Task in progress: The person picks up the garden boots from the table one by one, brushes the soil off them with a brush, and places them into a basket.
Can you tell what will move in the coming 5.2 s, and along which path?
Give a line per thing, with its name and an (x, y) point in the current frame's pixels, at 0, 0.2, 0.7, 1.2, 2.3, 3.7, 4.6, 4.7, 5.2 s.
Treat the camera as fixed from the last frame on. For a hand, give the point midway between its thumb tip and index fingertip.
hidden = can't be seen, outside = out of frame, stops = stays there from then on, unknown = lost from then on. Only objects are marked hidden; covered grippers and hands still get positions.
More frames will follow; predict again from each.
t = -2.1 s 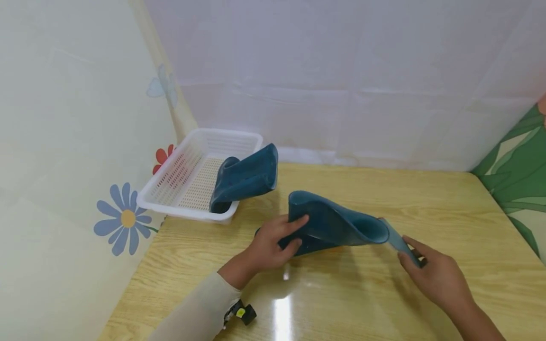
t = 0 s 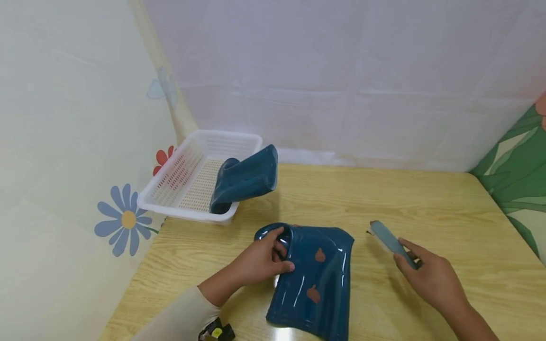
dark teal rubber garden boot: (313, 272) (312, 271) (308, 267) (306, 261) (310, 244) (313, 230) stops
left hand: (278, 245) (279, 245) (279, 237) (282, 233) (313, 258) (285, 251) (277, 236) (276, 235) (283, 234)

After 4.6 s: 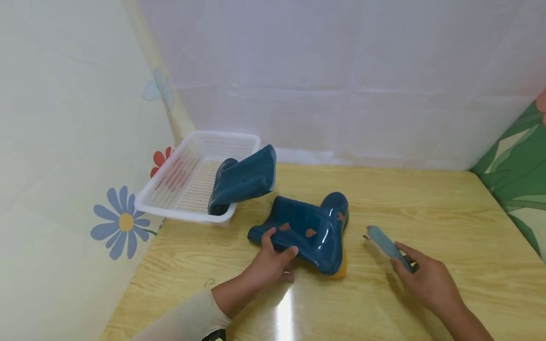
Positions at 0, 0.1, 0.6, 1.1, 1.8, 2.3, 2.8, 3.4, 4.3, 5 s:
dark teal rubber garden boot: (312, 230) (312, 230) (313, 229) (316, 225) (326, 215) (325, 207) stops
light blue scrubbing brush: (390, 248) (390, 248) (389, 248) (395, 245) (412, 236) (399, 240) (380, 253) (363, 261) (372, 260) (366, 262)
left hand: (276, 237) (275, 236) (282, 235) (286, 222) (300, 216) (294, 215) stops
right hand: (385, 251) (384, 252) (384, 251) (391, 248) (407, 241) (395, 243) (375, 256) (356, 263) (366, 263) (361, 265)

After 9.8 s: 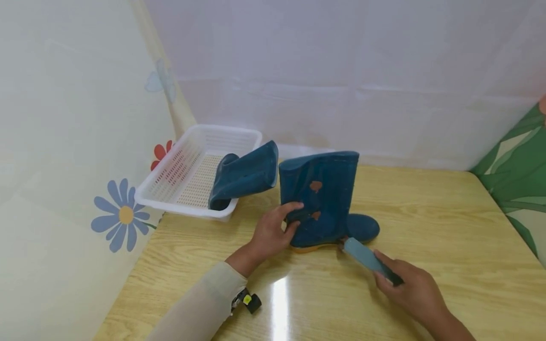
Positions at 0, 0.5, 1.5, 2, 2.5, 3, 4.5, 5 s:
light blue scrubbing brush: (371, 260) (366, 254) (369, 256) (367, 262) (360, 264) (366, 259) (365, 265) (360, 252)
right hand: (367, 264) (361, 260) (365, 260) (361, 265) (357, 267) (360, 263) (360, 268) (356, 256)

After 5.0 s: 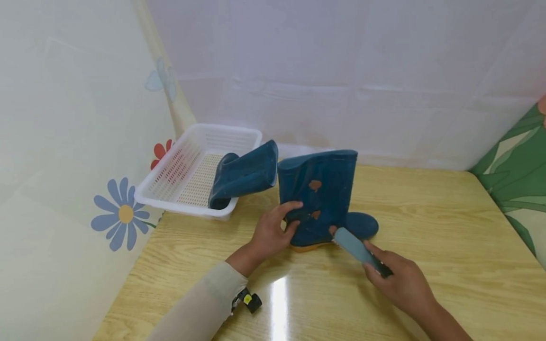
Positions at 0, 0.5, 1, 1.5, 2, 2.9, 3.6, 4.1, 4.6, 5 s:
light blue scrubbing brush: (360, 251) (351, 241) (346, 237) (341, 234) (341, 240) (343, 232) (343, 243) (347, 237) (343, 243) (349, 248)
right hand: (355, 255) (347, 246) (342, 241) (337, 238) (336, 244) (339, 237) (338, 246) (344, 241) (338, 248) (343, 252)

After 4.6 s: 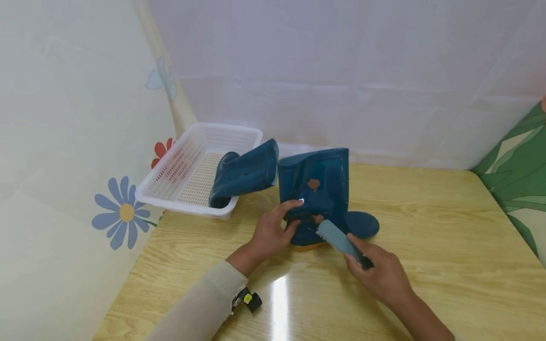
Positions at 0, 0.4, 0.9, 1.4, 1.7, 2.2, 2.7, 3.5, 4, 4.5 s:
light blue scrubbing brush: (343, 242) (348, 247) (352, 240) (350, 228) (348, 224) (348, 222) (350, 222) (336, 207) (338, 213) (347, 215)
left hand: (291, 212) (291, 212) (291, 212) (292, 213) (291, 213) (292, 209) (287, 199) stops
right hand: (337, 247) (343, 251) (348, 244) (347, 234) (345, 229) (345, 227) (347, 227) (334, 214) (335, 219) (344, 220)

